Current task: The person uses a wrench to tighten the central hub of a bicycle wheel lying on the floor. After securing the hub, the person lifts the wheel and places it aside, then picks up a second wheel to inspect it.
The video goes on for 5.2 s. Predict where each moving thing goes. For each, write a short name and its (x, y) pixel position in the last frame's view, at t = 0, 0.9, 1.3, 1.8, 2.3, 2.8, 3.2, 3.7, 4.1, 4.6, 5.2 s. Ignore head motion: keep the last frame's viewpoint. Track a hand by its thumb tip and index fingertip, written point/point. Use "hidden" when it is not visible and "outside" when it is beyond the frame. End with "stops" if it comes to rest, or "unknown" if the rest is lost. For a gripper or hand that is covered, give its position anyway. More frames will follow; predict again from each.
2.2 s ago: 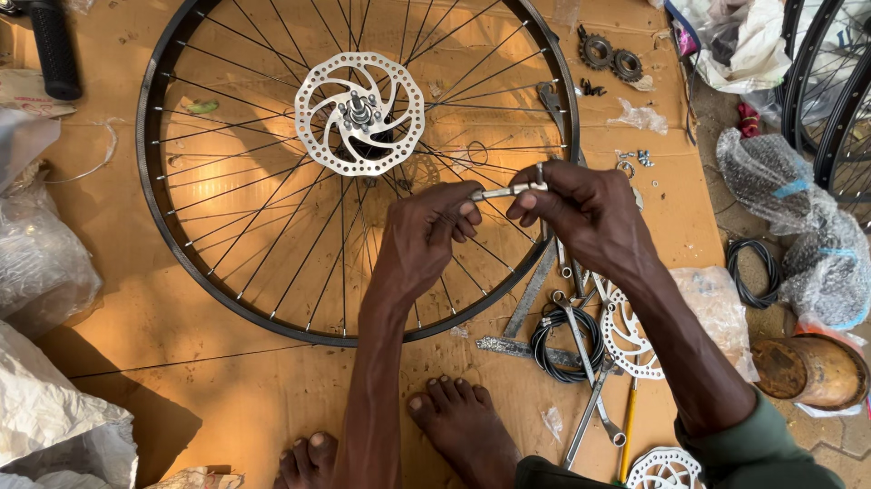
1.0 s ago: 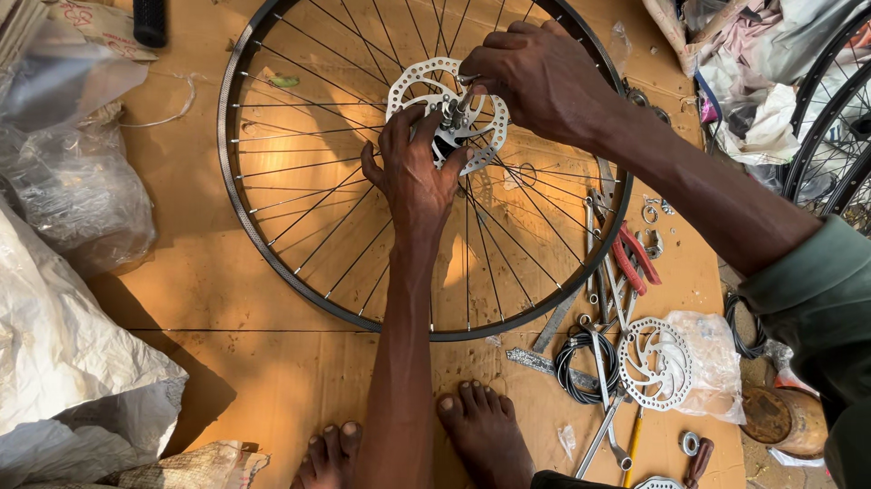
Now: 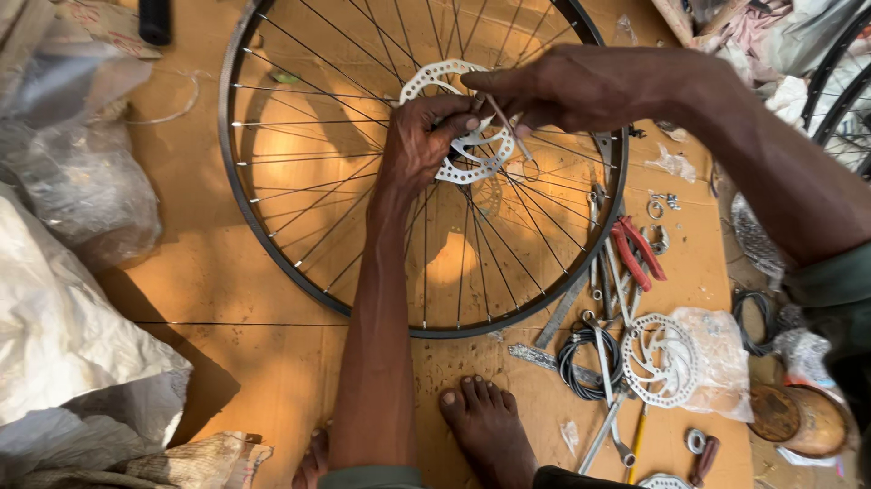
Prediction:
metal T-handle wrench: (490, 106) (474, 73) (462, 70) (451, 101) (500, 65) (522, 91) (502, 90) (502, 78) (513, 112) (491, 70) (461, 82)
black bicycle wheel with disc rotor: (430, 133) (396, 95) (402, 97) (405, 102) (416, 98) (431, 96) (432, 100) (421, 111) (418, 110) (417, 106) (412, 104)
left hand: (475, 120)/(474, 109) (462, 102)/(463, 93) (457, 93)/(459, 81) (472, 110)/(476, 97) (487, 88)/(494, 87) (489, 91)/(502, 85) (492, 97)/(512, 98) (487, 112)/(498, 106) (503, 125)/(498, 113) (483, 102)/(481, 101) (476, 106)/(476, 100)
right hand: (527, 121)/(485, 98) (481, 71)/(468, 27) (463, 95)/(470, 64) (483, 106)/(513, 71) (504, 79)/(495, 20) (520, 69)/(523, 37) (518, 102)/(562, 99) (528, 75)/(520, 30) (509, 137)/(518, 123) (475, 10)/(480, 21) (437, 43)/(444, 43)

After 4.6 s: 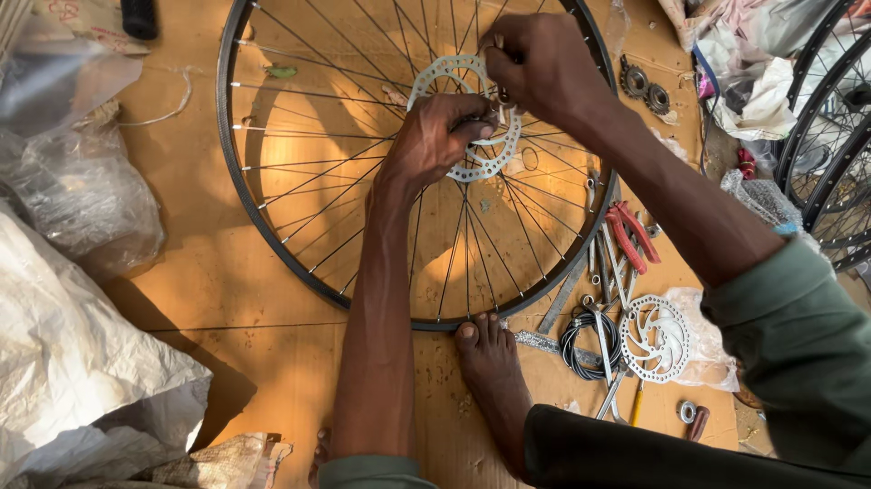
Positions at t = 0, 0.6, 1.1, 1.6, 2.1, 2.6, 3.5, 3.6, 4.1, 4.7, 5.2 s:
metal T-handle wrench: (498, 99) (470, 112) (438, 107) (474, 75) (490, 92) (483, 114) (477, 104) (477, 104) (498, 77) (499, 84) (510, 82)
left hand: (489, 128)/(487, 125) (482, 131)/(482, 123) (464, 103)/(480, 122) (475, 126)/(477, 122) (475, 126)/(472, 129) (472, 128)/(483, 110) (476, 125)/(473, 116) (481, 121)/(475, 104) (468, 140)/(456, 95) (467, 149)/(462, 105) (487, 94)/(493, 84)
right hand: (486, 47)/(488, 53) (452, 84)/(456, 80) (457, 129)/(453, 128) (476, 95)/(485, 95) (552, 84)/(500, 15) (463, 176)/(454, 139) (481, 130)/(497, 98) (480, 120)/(490, 96) (505, 72)/(510, 54) (510, 86)/(484, 81) (504, 108)/(500, 50)

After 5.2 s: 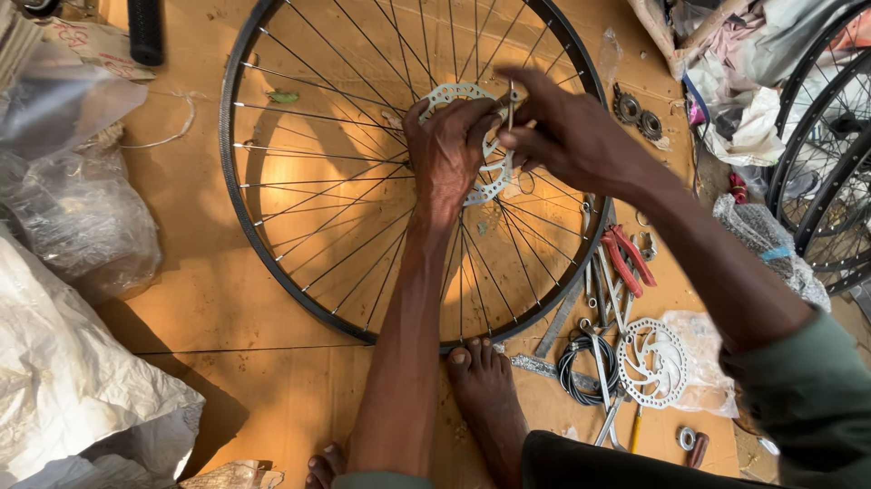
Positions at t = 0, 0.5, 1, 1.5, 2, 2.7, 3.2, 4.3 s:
metal T-handle wrench: (509, 106) (510, 108) (514, 110) (504, 108) (486, 109) (506, 105) (477, 134) (460, 115)
left hand: (487, 117)/(492, 107) (491, 121)/(496, 123) (493, 116)/(494, 118) (488, 115)/(487, 121) (472, 123)/(479, 127) (487, 118)/(490, 126) (465, 131)/(475, 134) (473, 126)/(474, 125)
right hand: (503, 131)/(499, 76) (506, 72)/(518, 33) (505, 177)/(518, 177) (519, 128)/(542, 147) (487, 127)/(481, 92) (545, 138)/(548, 131) (490, 138)/(525, 120) (471, 116)/(503, 103)

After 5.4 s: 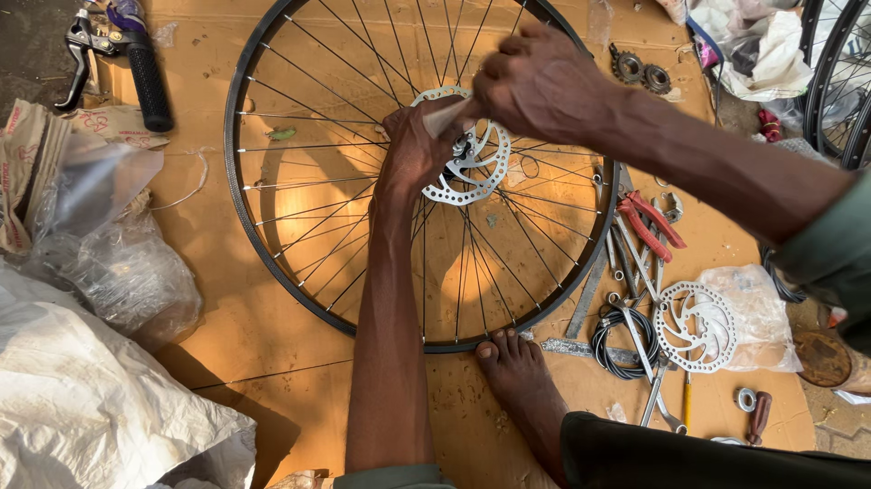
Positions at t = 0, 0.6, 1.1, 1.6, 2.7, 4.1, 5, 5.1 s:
metal T-handle wrench: (455, 111) (467, 113) (465, 87) (453, 105) (451, 87) (444, 103) (442, 110) (457, 115)
left hand: (471, 120)/(476, 117) (470, 117)/(469, 111) (445, 119)/(453, 87) (440, 163)/(442, 118) (456, 114)/(455, 108) (469, 118)/(457, 122) (453, 119)/(451, 113) (457, 119)/(453, 123)
right hand: (472, 116)/(502, 97) (473, 125)/(498, 86) (487, 83)/(485, 72) (463, 115)/(466, 95) (469, 101)/(427, 60) (439, 110)/(475, 93) (420, 135)/(438, 76) (421, 56)/(411, 35)

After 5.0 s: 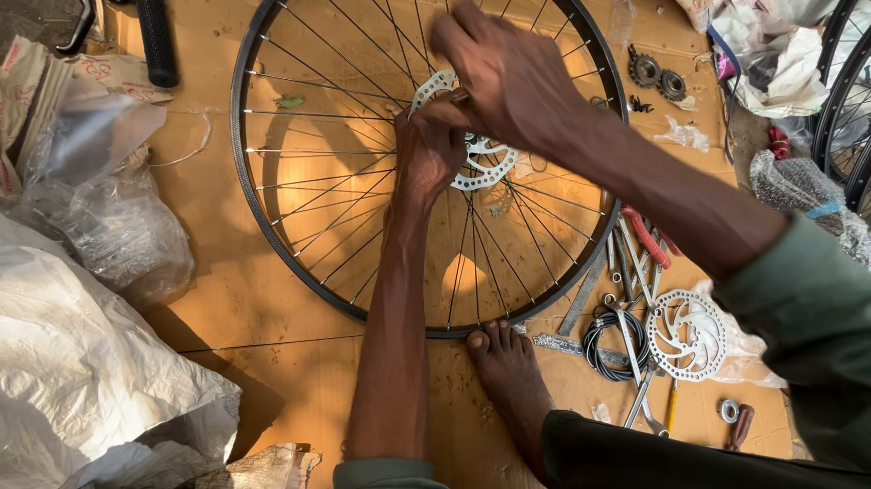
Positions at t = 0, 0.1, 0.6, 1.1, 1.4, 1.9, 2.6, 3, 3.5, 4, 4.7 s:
metal T-handle wrench: (459, 95) (473, 102) (464, 98) (477, 89) (481, 97) (481, 93) (474, 104) (494, 92) (517, 110) (485, 89) (525, 90)
left hand: (469, 106)/(467, 100) (473, 107)/(468, 110) (477, 116)/(474, 116) (476, 113)/(475, 113) (476, 104)/(472, 106) (480, 103)/(474, 108) (475, 106)/(482, 98) (478, 143)/(448, 77) (489, 145)/(481, 119) (493, 142)/(485, 115) (506, 110)/(507, 102)
right hand: (435, 118)/(459, 58) (443, 36)/(436, 14) (449, 150)/(454, 149) (471, 159)/(461, 149) (484, 94)/(468, 66) (473, 84)/(510, 76) (480, 108)/(512, 95) (510, 79)/(499, 70) (533, 113)/(527, 96) (504, 119)/(524, 106) (557, 114)/(534, 52)

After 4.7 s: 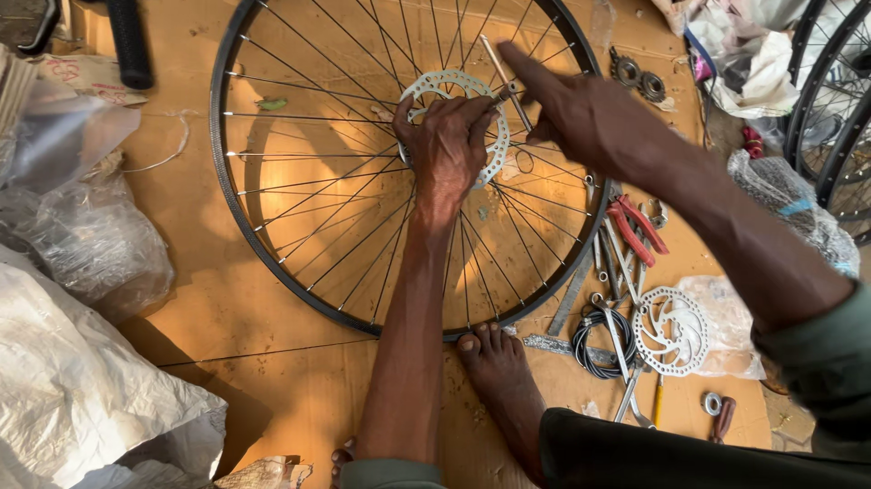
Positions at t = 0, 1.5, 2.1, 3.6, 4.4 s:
right hand: (538, 113)/(514, 52) (496, 82)/(510, 53) (490, 106)/(520, 81) (495, 76)/(526, 86) (486, 74)/(526, 114)

